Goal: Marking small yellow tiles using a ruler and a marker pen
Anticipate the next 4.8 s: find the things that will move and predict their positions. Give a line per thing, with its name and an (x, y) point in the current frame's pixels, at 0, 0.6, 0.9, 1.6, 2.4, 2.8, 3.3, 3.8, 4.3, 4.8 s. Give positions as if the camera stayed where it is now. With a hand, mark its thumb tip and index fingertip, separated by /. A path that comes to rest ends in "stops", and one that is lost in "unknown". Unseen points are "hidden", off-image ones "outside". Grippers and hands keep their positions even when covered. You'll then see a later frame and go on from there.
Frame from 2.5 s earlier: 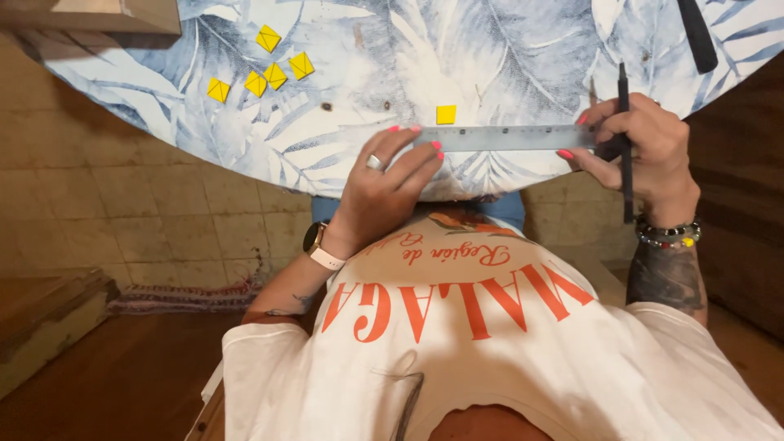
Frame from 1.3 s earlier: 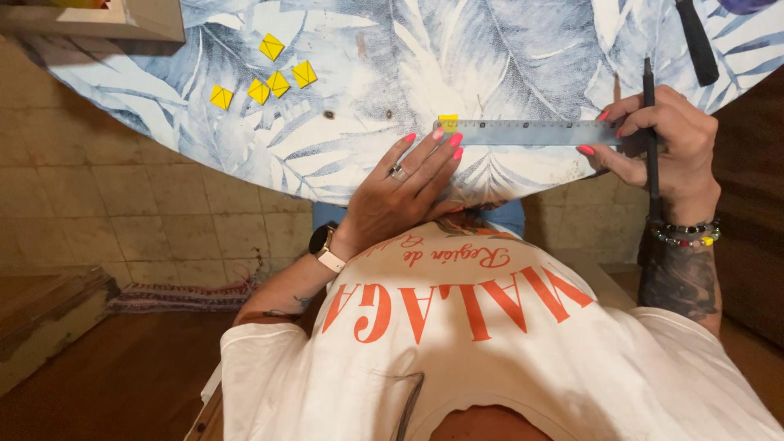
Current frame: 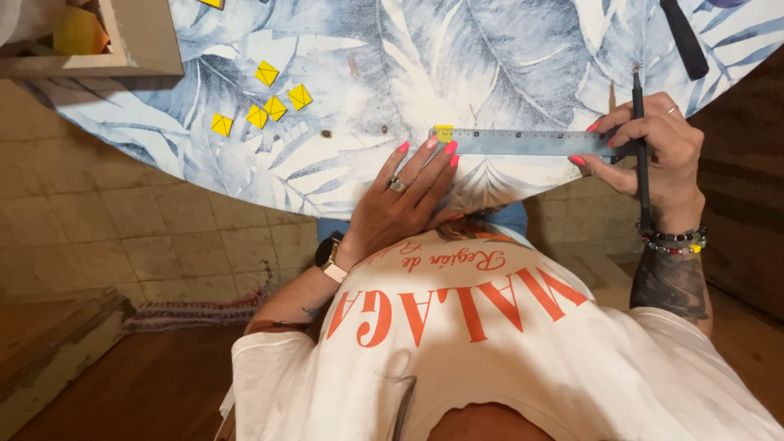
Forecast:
clear plastic ruler: (549, 143) (549, 142) (548, 142) (547, 142) (550, 134) (550, 132) (551, 133) (553, 131) (562, 150) (608, 100)
black marker pen: (642, 149) (640, 148) (638, 150) (626, 156) (538, 119) (534, 122) (533, 122) (550, 132) (633, 158) (677, 174)
left hand: (464, 213)/(456, 163) (467, 211)/(455, 160) (466, 211)/(456, 161) (466, 211)/(458, 162) (464, 218)/(458, 157) (465, 215)/(459, 156) (464, 216)/(458, 158) (467, 214)/(460, 157) (460, 188)/(463, 158) (455, 156)/(447, 138)
right hand: (571, 156)/(618, 144) (570, 155)/(615, 143) (570, 154)/(615, 142) (594, 111)/(597, 77) (467, 116)/(468, 121) (463, 115)/(467, 119) (464, 117)/(465, 122) (490, 118)/(483, 119) (610, 163)/(633, 149) (655, 168)/(681, 168)

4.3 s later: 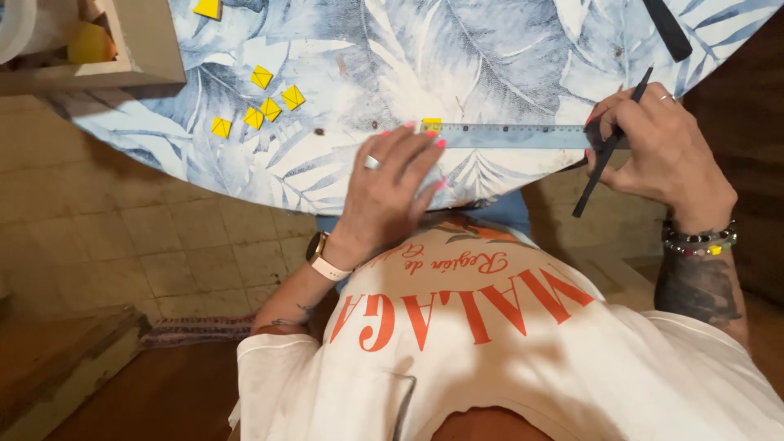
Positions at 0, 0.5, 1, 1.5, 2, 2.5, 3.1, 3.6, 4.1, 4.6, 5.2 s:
clear plastic ruler: (539, 136) (583, 88) (532, 99) (502, 148) (492, 139) (484, 135) (481, 134) (479, 131) (476, 131) (469, 129) (468, 128)
black marker pen: (612, 142) (658, 156) (632, 150) (581, 153) (574, 150) (569, 148) (567, 146) (589, 131) (548, 139) (538, 133) (535, 135)
small yellow square tile: (431, 126) (431, 128) (450, 135) (448, 129) stops
left hand: (441, 178)/(440, 147) (434, 146)/(424, 129) (453, 145)/(438, 136) (413, 154)/(440, 148) (424, 147)/(432, 131) (404, 138)/(426, 129) (398, 141)/(421, 129) (396, 140)/(425, 128) (413, 139)/(422, 132) (408, 134)/(417, 132) (406, 135)/(417, 132)
right hand: (592, 149)/(611, 133) (636, 151)/(660, 148) (578, 146)/(631, 136) (546, 151)/(579, 150) (535, 150)/(570, 147) (529, 148)/(563, 144) (528, 145)/(562, 142) (559, 133)/(570, 113) (485, 127)/(488, 122) (476, 122)/(478, 127) (473, 122)/(477, 127)

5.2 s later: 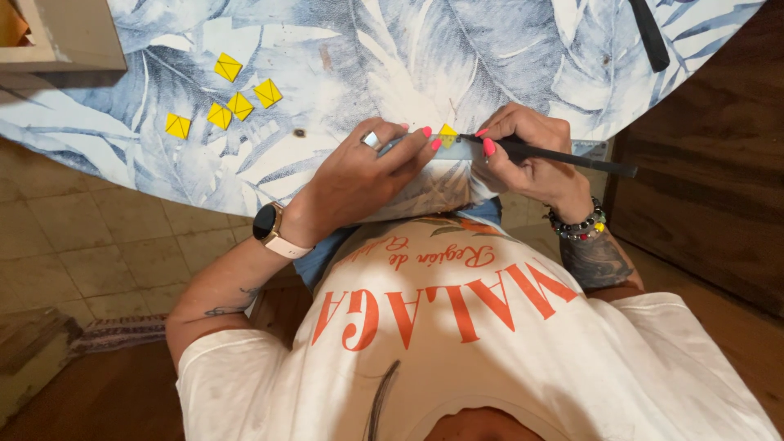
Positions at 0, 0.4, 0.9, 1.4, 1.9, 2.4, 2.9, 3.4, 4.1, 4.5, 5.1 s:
clear plastic ruler: (485, 148) (485, 148) (485, 148) (486, 149) (483, 148) (482, 148) (483, 149) (490, 154) (601, 86) (535, 139) (513, 147)
black marker pen: (546, 154) (549, 153) (546, 155) (546, 157) (534, 153) (539, 147) (532, 149) (563, 159) (667, 164) (609, 164) (559, 151)
left hand: (417, 153)/(429, 149) (417, 150)/(429, 147) (421, 154)/(429, 149) (423, 157)/(430, 150) (416, 153)/(430, 146) (415, 153)/(429, 146) (416, 153)/(430, 147) (418, 159)/(428, 154) (458, 150)/(444, 133) (458, 164)/(461, 151) (425, 180)/(445, 164)
right hand: (483, 136)/(485, 141) (487, 137)/(488, 141) (482, 139)/(482, 141) (483, 139)/(483, 141) (470, 138)/(471, 141) (473, 136)/(474, 138) (471, 139)/(468, 140) (521, 158)/(517, 135) (618, 139)/(664, 143) (563, 163)/(599, 146) (521, 158)/(544, 146)

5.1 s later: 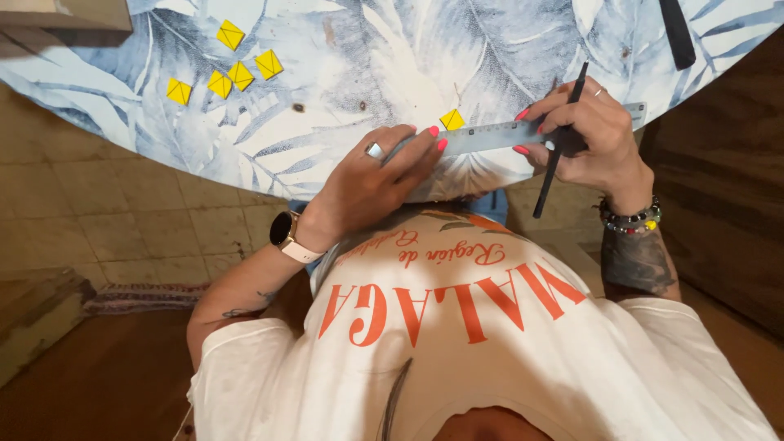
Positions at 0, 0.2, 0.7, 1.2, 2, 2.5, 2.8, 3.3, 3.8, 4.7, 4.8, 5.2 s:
clear plastic ruler: (512, 132) (509, 132) (503, 132) (503, 131) (497, 130) stops
black marker pen: (561, 140) (559, 140) (554, 138) (554, 136) (593, 150) (581, 118) (571, 122) (557, 128) (559, 130) (554, 132) (550, 132) (532, 135)
right hand: (520, 145)/(547, 134) (522, 145)/(548, 131) (511, 139)/(543, 130) (510, 139)/(546, 127) (575, 127)/(533, 87) (510, 117)/(512, 109) (500, 122)/(502, 116) (487, 124)/(491, 120) (492, 124)/(493, 121) (484, 123)/(487, 125) (480, 124)/(483, 126) (468, 127)/(472, 135)

